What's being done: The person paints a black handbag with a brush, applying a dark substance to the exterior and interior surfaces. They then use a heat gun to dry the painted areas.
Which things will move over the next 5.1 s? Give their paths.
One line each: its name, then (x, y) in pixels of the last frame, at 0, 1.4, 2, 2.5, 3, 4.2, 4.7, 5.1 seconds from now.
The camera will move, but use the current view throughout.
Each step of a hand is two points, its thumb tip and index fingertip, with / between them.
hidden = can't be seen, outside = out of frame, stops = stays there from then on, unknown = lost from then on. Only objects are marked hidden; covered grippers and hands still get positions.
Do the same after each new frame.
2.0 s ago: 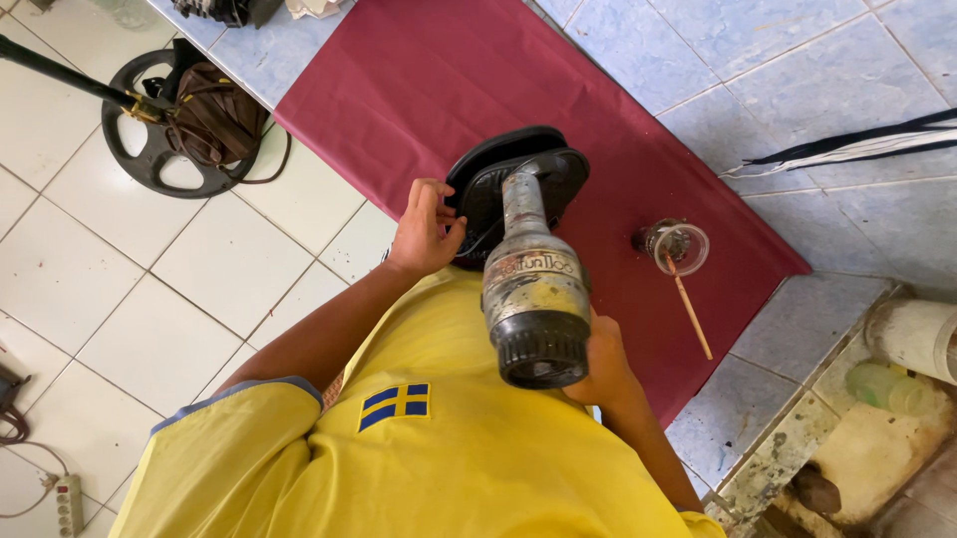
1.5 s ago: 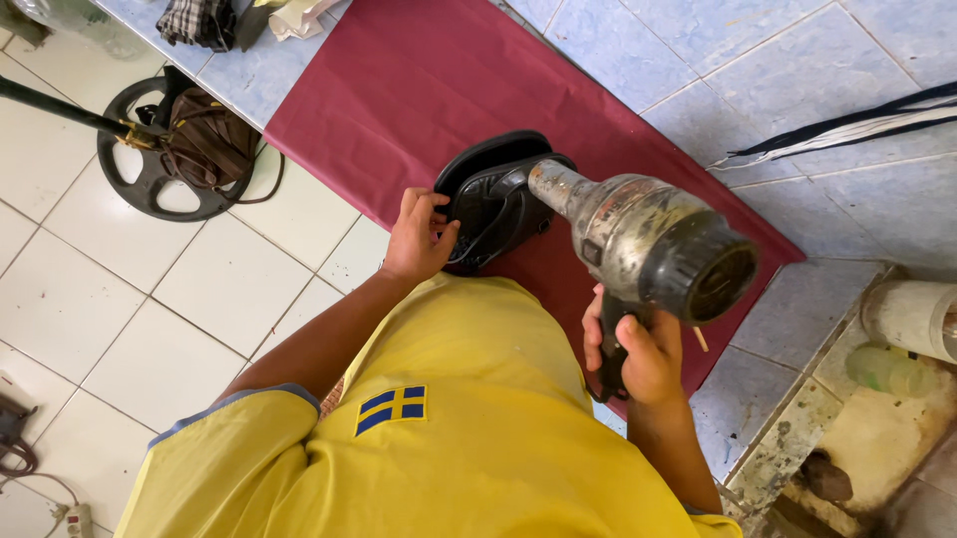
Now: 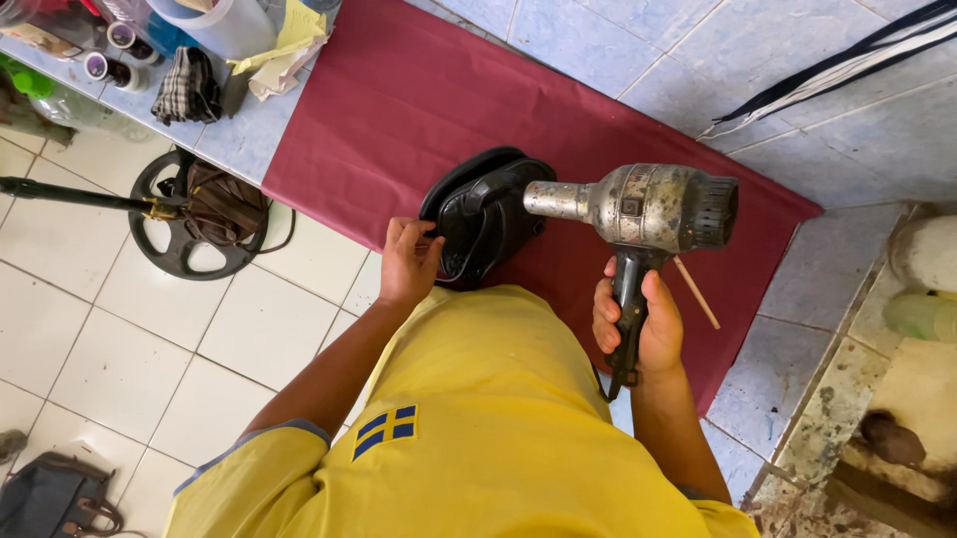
silver and black heat gun: (646, 209) (640, 192) (625, 192) (593, 242) (509, 314) (502, 312) stops
left hand: (439, 239)/(432, 227) (422, 235)/(406, 220) (423, 248)/(427, 222) (422, 258)/(425, 229) (425, 263)/(423, 231) (419, 259)/(419, 223) (421, 261)/(430, 228) (418, 264)/(430, 230)
right hand: (653, 273)/(608, 271) (641, 250)/(601, 249) (623, 272)/(592, 261) (595, 311)/(577, 333) (545, 370)/(546, 332) (542, 367)/(539, 332) (539, 374)/(540, 337) (528, 373)/(543, 345)

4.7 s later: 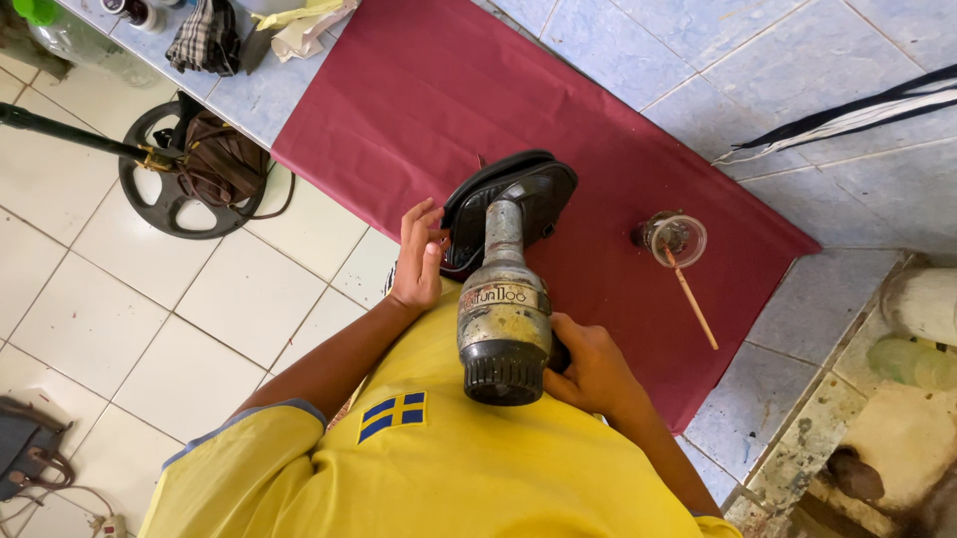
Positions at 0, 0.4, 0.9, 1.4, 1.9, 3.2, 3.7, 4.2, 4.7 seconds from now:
silver and black heat gun: (504, 309) (506, 310) (495, 313) (645, 244) (671, 195) (670, 179) (648, 204) (663, 215) (523, 318)
right hand: (537, 371)/(543, 335) (527, 369)/(544, 343) (524, 375)/(536, 342) (640, 324)/(615, 345) (667, 278)/(635, 295) (666, 244)/(621, 251) (649, 252)/(606, 249) (649, 289)/(606, 270) (558, 374)/(564, 344)

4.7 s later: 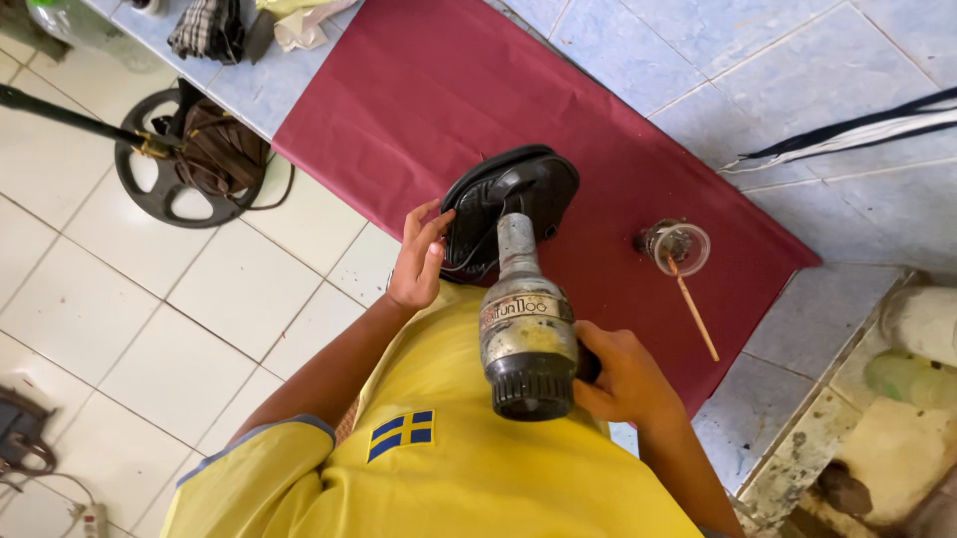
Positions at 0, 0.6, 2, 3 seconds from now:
silver and black heat gun: (526, 321) (499, 301) (493, 295) (601, 270)
left hand: (435, 245)/(452, 213) (426, 242)/(450, 211) (417, 243)/(395, 191) (431, 252)/(417, 200)
right hand: (561, 380)/(567, 349) (526, 353)/(534, 320) (518, 345)/(528, 311) (596, 342)/(577, 336)

